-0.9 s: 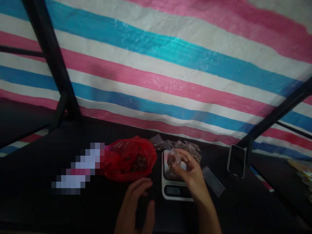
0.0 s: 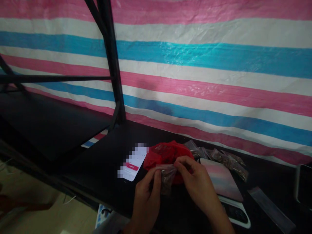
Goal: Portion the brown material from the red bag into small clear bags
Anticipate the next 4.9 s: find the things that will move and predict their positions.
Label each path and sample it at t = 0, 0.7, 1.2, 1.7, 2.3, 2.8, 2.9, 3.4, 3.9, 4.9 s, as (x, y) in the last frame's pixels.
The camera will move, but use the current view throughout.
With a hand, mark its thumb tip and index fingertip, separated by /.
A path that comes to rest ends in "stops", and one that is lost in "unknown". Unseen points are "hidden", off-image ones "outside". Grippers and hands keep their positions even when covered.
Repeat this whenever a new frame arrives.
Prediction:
small clear bag of brown material: (167, 178) (157, 177) (161, 177) (166, 185) (222, 155) hidden hidden hidden hidden hidden
small clear zip bag: (271, 209) (271, 209) (271, 209) (271, 209) (271, 209) (251, 192) (249, 193) (255, 202) (252, 201) (156, 178)
white digital kitchen scale: (224, 190) (224, 190) (224, 190) (224, 190) (224, 190) (224, 190) (224, 190) (225, 187) (231, 200) (230, 202)
left hand: (160, 168)/(167, 174) (156, 164)/(159, 170) (159, 166)/(161, 168) (161, 174)/(165, 174) (151, 173)/(156, 167) unknown
right hand: (174, 162)/(172, 167) (160, 165)/(160, 168) (161, 167)/(160, 172) (167, 174)/(168, 177) (227, 150)/(221, 145) (252, 191)/(249, 187) (253, 191)/(248, 186) (248, 186)/(244, 186) (252, 184)/(248, 191) (182, 172)/(181, 163)

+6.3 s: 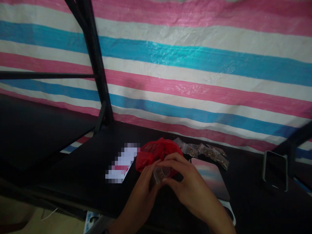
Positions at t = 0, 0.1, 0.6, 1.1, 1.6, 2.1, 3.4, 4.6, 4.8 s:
small clear zip bag: (157, 177) (154, 182) (149, 177) (145, 168) (138, 175) (140, 184) (140, 176) (132, 176) (130, 177)
red plastic bag: (159, 155) (159, 155) (159, 155) (164, 155) (163, 165) (166, 172) (162, 169) (155, 165) (154, 166)
small clear plastic scoop cup: (164, 172) (161, 176) (167, 162) (180, 147) (176, 170) (177, 178) hidden hidden hidden
left hand: (159, 180)/(161, 164) (158, 181)/(162, 166) (157, 171)/(156, 168) (147, 164)/(143, 160) (150, 169)/(141, 166) (144, 172)/(149, 171) (149, 174)/(141, 165) (151, 170)/(132, 159) (150, 173)/(131, 160)
right hand: (166, 180)/(153, 168) (162, 184)/(148, 170) (167, 165)/(167, 156) (176, 150)/(179, 144) (175, 175)/(169, 168) (182, 186)/(171, 177) (180, 180)/(170, 170) (167, 178)/(159, 167) (169, 178)/(162, 166)

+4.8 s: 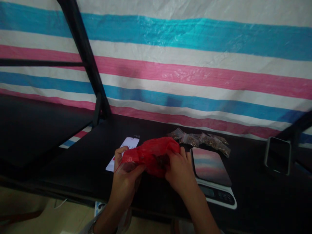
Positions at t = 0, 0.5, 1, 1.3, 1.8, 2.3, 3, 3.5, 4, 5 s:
small clear zip bag: (129, 168) (124, 166) (131, 161) (129, 160) (139, 162) (146, 167) (145, 168) (145, 162) (149, 169) (147, 166)
red plastic bag: (154, 156) (153, 157) (157, 158) (156, 156) (163, 156) (166, 153) (166, 153) (162, 152) (163, 153) (160, 155)
small clear plastic scoop cup: hidden hidden (168, 161) (172, 157) (173, 154) (149, 163) (180, 158) (175, 160) (173, 160) (168, 161)
left hand: (149, 163)/(129, 152) (147, 168)/(137, 155) (145, 157)/(133, 149) (141, 154)/(129, 147) (149, 156)/(144, 150) (148, 165)/(152, 157) (155, 159)/(143, 158) (158, 162)/(147, 154) (157, 164)/(149, 158) (161, 168)/(148, 155)
right hand: (170, 168)/(162, 156) (162, 161)/(158, 154) (169, 164)/(163, 160) (173, 161)/(169, 154) (175, 159)/(169, 151) (160, 166)/(142, 157) (185, 160)/(175, 153) (178, 163)/(168, 155) (179, 163)/(169, 155) (177, 164)/(165, 154)

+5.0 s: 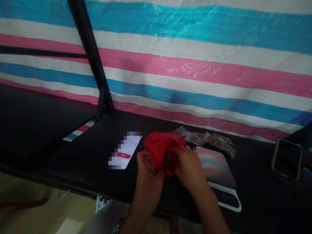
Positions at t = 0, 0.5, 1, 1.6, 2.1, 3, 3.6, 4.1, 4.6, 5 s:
small clear zip bag: (150, 163) (150, 164) (153, 165) (151, 164) (142, 163) (140, 161) (139, 159) (144, 164) (143, 167) (145, 168)
red plastic bag: (164, 152) (170, 153) (170, 154) (169, 153) (168, 153) (168, 155) (171, 167) (161, 147) (152, 142) (156, 137)
small clear plastic scoop cup: (171, 159) hidden hidden hidden (174, 162) (168, 162) (164, 158) (159, 153) (158, 150) (153, 161)
left hand: (163, 166)/(150, 152) (162, 166)/(151, 154) (166, 167)/(154, 154) (166, 168)/(153, 154) (158, 162)/(144, 152) (155, 161)/(142, 149) (151, 161)/(141, 150) (160, 161)/(151, 149) (156, 161)/(140, 153) (155, 163)/(146, 153)
right hand: (180, 162)/(168, 152) (184, 160)/(174, 151) (184, 163)/(172, 154) (182, 171)/(169, 166) (171, 170)/(164, 157) (171, 168)/(162, 158) (166, 174)/(158, 164) (157, 159)/(154, 151) (156, 155)/(153, 144) (161, 165)/(143, 154)

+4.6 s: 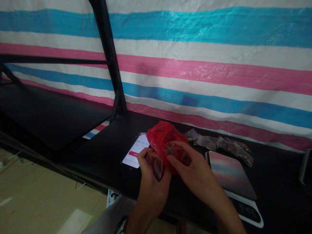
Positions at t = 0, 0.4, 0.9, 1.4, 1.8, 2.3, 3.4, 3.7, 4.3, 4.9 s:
small clear zip bag: (158, 168) (159, 168) (159, 167) (159, 166) (158, 166) (158, 165) (152, 161) (149, 161) (148, 160) (153, 165)
red plastic bag: (168, 143) (170, 139) (165, 142) (178, 151) (178, 153) (182, 155) (183, 156) (180, 157) (178, 156) (183, 145)
small clear plastic scoop cup: (171, 151) (168, 162) (176, 146) (185, 156) (181, 159) (183, 164) hidden hidden (175, 164) (163, 159)
left hand: (170, 162)/(155, 153) (168, 164)/(159, 154) (166, 159)/(159, 156) (170, 167)/(161, 154) (172, 167)/(160, 154) (173, 168)/(161, 154) (164, 165)/(154, 149) (162, 163)/(155, 153) (161, 163)/(152, 150) (162, 162)/(156, 154)
right hand: (170, 157)/(166, 146) (175, 167)/(158, 155) (178, 152)/(169, 141) (188, 160)/(181, 152) (187, 164)/(178, 154) (192, 171)/(178, 159) (183, 166)/(174, 157) (181, 167)/(171, 156) (175, 168)/(166, 160) (166, 166)/(160, 154)

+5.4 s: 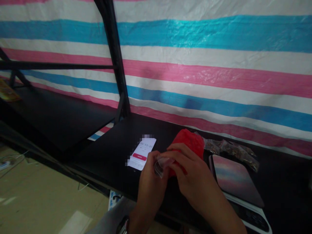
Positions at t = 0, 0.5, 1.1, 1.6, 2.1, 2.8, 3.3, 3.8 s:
small clear zip bag: (159, 169) (159, 171) (160, 171) (157, 169) (162, 167) (154, 168) (179, 189) (229, 231)
red plastic bag: (187, 147) (179, 153) (184, 159) (182, 156) (187, 164) (183, 159) stops
small clear plastic scoop cup: (166, 162) (180, 160) hidden hidden (184, 168) (186, 156) (181, 161) (181, 161)
left hand: (167, 164)/(162, 156) (167, 169)/(163, 160) (173, 167)/(165, 162) (168, 166)/(163, 161) (174, 168)/(166, 158) (167, 160)/(154, 151) unknown
right hand: (175, 161)/(159, 159) (188, 165)/(176, 157) (193, 177)/(179, 166) (191, 165)/(180, 157) (189, 173)/(182, 166) (189, 160)/(184, 151) outside/(174, 215) (233, 203)/(222, 194)

